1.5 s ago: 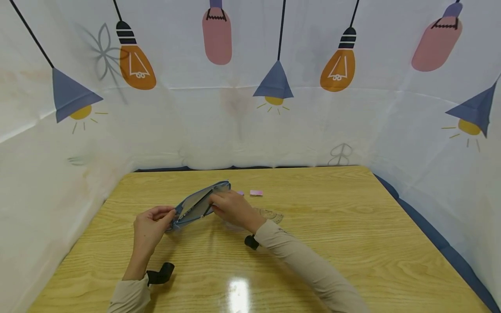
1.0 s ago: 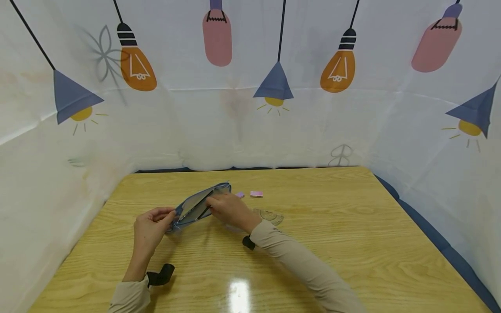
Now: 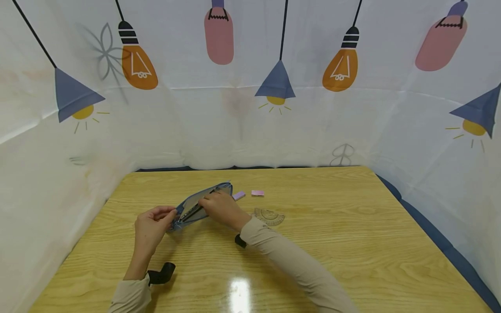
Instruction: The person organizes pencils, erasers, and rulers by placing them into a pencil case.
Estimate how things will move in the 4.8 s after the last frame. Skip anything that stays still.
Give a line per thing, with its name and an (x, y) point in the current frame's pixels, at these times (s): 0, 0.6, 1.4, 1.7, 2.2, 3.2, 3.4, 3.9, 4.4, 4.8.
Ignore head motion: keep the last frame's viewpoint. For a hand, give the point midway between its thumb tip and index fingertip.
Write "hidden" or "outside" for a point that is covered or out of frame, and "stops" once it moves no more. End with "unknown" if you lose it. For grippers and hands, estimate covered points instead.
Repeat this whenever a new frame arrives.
right hand: (200, 208) (201, 206) (202, 206) (201, 206) (200, 205) (212, 194) (217, 193) (232, 192) (244, 194) (252, 197)

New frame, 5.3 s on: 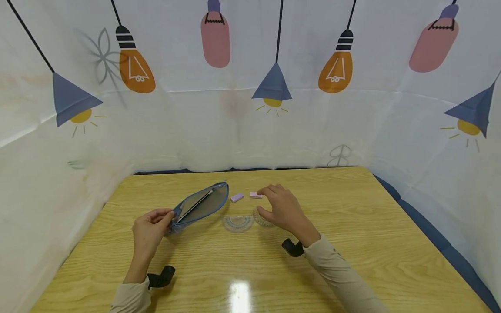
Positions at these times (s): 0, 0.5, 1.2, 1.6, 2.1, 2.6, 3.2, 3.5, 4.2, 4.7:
right hand: (258, 203) (261, 209) (265, 214) (265, 219) (266, 221) (266, 223) (269, 224) (271, 224) (270, 224) (266, 221)

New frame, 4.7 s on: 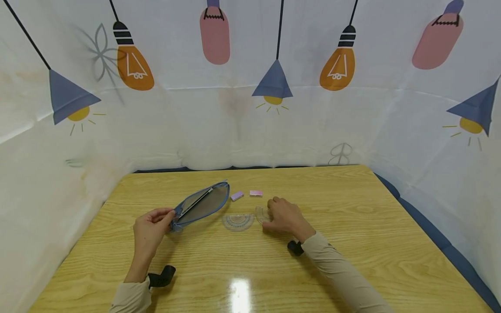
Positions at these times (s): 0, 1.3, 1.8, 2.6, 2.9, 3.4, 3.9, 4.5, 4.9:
clear yellowish protractor: (264, 214) (260, 213) (256, 211) (245, 209) (238, 209) (231, 208) (227, 207) (222, 205) (219, 204)
right hand: (267, 220) (260, 218) (256, 215) (245, 215) (238, 216) (231, 213) (227, 210) (222, 210) (219, 209)

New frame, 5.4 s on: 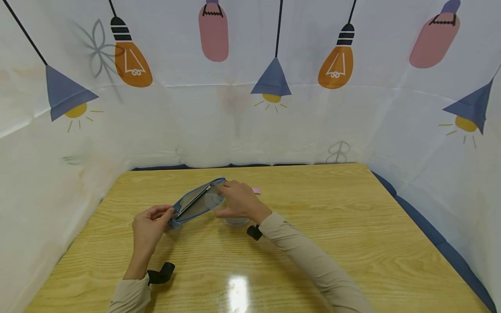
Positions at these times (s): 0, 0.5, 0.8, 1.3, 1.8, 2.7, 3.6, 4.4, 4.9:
right hand: (216, 205) (214, 205) (213, 205) (211, 204) (210, 203) (205, 205) (206, 200) (216, 196) (223, 196)

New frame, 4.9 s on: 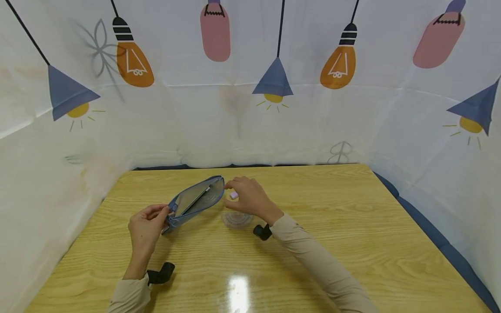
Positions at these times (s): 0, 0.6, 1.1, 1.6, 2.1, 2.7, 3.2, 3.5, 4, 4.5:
right hand: (224, 197) (229, 202) (234, 209) (239, 218) (239, 222) (240, 223) (240, 224) stops

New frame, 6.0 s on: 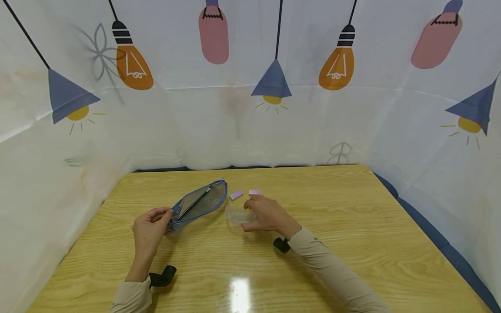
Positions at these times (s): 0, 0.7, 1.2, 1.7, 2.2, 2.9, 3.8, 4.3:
clear protractor: (239, 216) (239, 212) (237, 209) (232, 208) (226, 209) (220, 208) (215, 207) (212, 207)
right hand: (243, 220) (242, 217) (241, 214) (235, 213) (229, 214) (224, 212) (218, 211) (215, 211)

